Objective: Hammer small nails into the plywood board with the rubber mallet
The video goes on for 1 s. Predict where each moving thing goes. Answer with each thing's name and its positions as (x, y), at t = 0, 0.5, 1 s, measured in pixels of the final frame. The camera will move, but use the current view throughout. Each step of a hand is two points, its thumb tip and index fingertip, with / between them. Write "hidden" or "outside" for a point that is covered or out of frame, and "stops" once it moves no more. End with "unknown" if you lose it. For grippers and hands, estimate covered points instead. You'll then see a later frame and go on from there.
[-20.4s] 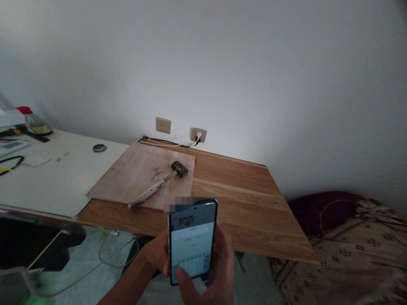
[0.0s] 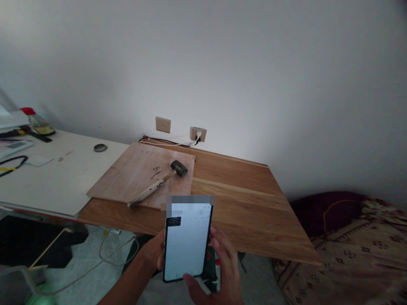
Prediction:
right hand: (193, 267)/(212, 240) (196, 265)/(210, 239) (205, 266)/(222, 242)

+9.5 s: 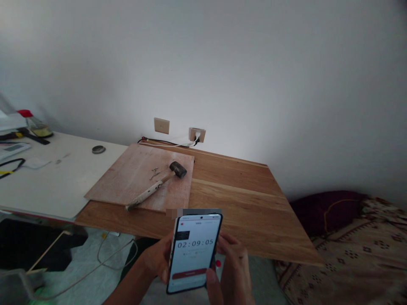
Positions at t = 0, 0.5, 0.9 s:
left hand: (178, 275)/(211, 236) (172, 286)/(209, 236) (164, 290)/(210, 238)

